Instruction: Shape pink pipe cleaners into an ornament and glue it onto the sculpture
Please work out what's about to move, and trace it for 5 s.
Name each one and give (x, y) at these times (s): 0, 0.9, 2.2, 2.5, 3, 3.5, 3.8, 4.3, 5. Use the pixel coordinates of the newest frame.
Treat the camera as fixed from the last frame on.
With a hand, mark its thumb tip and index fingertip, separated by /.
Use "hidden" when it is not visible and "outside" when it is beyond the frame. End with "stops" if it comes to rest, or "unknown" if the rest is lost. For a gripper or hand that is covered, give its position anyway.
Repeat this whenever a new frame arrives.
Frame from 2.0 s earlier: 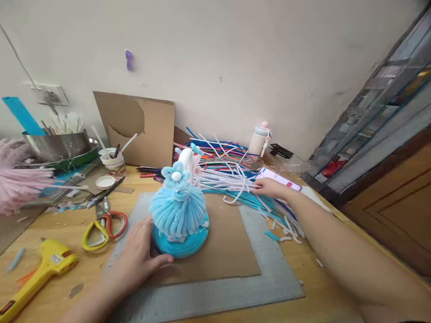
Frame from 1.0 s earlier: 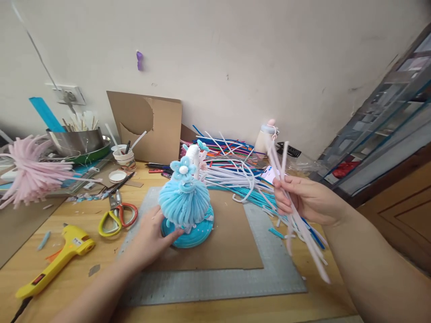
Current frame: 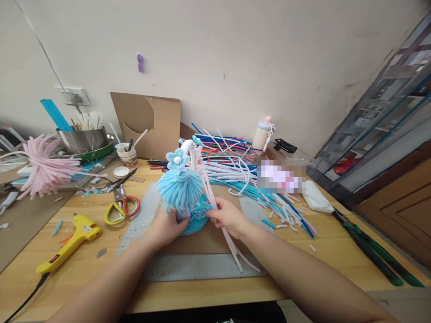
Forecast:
blue and white pipe cleaner sculpture: (185, 190) (184, 191) (182, 182) stops
flat brown cardboard sheet: (204, 232) (204, 232) (200, 225) (196, 228) (191, 223) stops
bunch of pale pink pipe cleaners: (219, 218) (248, 200) (246, 201) (247, 202) (228, 242) (221, 246) (224, 245) (222, 246) (221, 252)
blue wavy pipe cleaner ornament: (201, 211) (217, 216) (216, 216) (208, 223) (206, 219) stops
white wavy pipe cleaner ornament: hidden (228, 204) (227, 207) (226, 215) stops
left hand: (187, 216)/(183, 212) (188, 211)/(183, 214) (180, 222)/(173, 193) (171, 212)/(163, 191) (209, 217)/(216, 225) (210, 226)/(214, 241) (188, 215)/(187, 223) (195, 221)/(198, 222) (202, 244)/(205, 246)
right hand: (205, 214)/(207, 207) (237, 203)/(233, 196) (235, 189)/(235, 190) (236, 188)/(236, 188) (224, 242)/(227, 259) (214, 243)/(213, 260) (218, 242)/(216, 256) (216, 243)/(214, 256) (212, 250)/(210, 267)

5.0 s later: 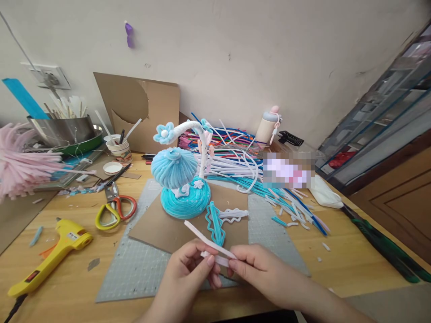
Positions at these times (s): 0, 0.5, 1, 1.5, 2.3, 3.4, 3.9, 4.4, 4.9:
bunch of pale pink pipe cleaners: (238, 263) (237, 273) (238, 273) (238, 273) (236, 275) (206, 244) (211, 245) (211, 247) (222, 244)
left hand: (216, 255)/(218, 256) (204, 267)/(217, 272) (205, 266)/(214, 278) (206, 267)/(214, 275) (216, 265)/(223, 262) (168, 227)/(175, 231) (170, 230)/(177, 234) (186, 228)/(194, 235) (196, 233)/(196, 244)
right hand: (227, 261)/(225, 280) (228, 273)/(231, 291) (229, 275)/(231, 293) (229, 271)/(231, 289) (214, 272)/(201, 291) unknown

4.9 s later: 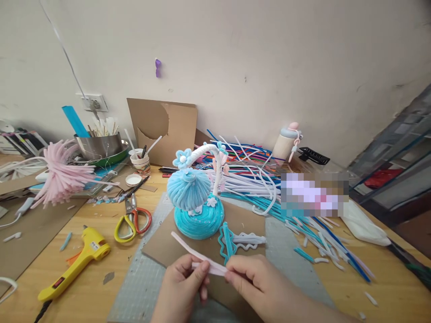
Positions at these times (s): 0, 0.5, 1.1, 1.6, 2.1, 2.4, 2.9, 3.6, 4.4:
bunch of pale pink pipe cleaners: (238, 276) (241, 276) (243, 281) (240, 284) (212, 301) (231, 262) (237, 249) (238, 262) (244, 256)
left hand: (210, 260)/(209, 271) (196, 262)/(206, 264) (200, 273)/(203, 278) (192, 263)/(190, 260) (172, 270)/(176, 269) (159, 252)/(159, 247) (180, 260)/(184, 253) (191, 268)/(195, 260) (172, 265)/(177, 256)
right hand: (226, 272)/(233, 292) (228, 272)/(236, 288) (227, 277)/(231, 295) (227, 281)/(227, 297) (232, 271)/(228, 288) (223, 289)/(213, 279) (237, 257)/(236, 272) (239, 249)/(235, 257) (251, 232)/(256, 257)

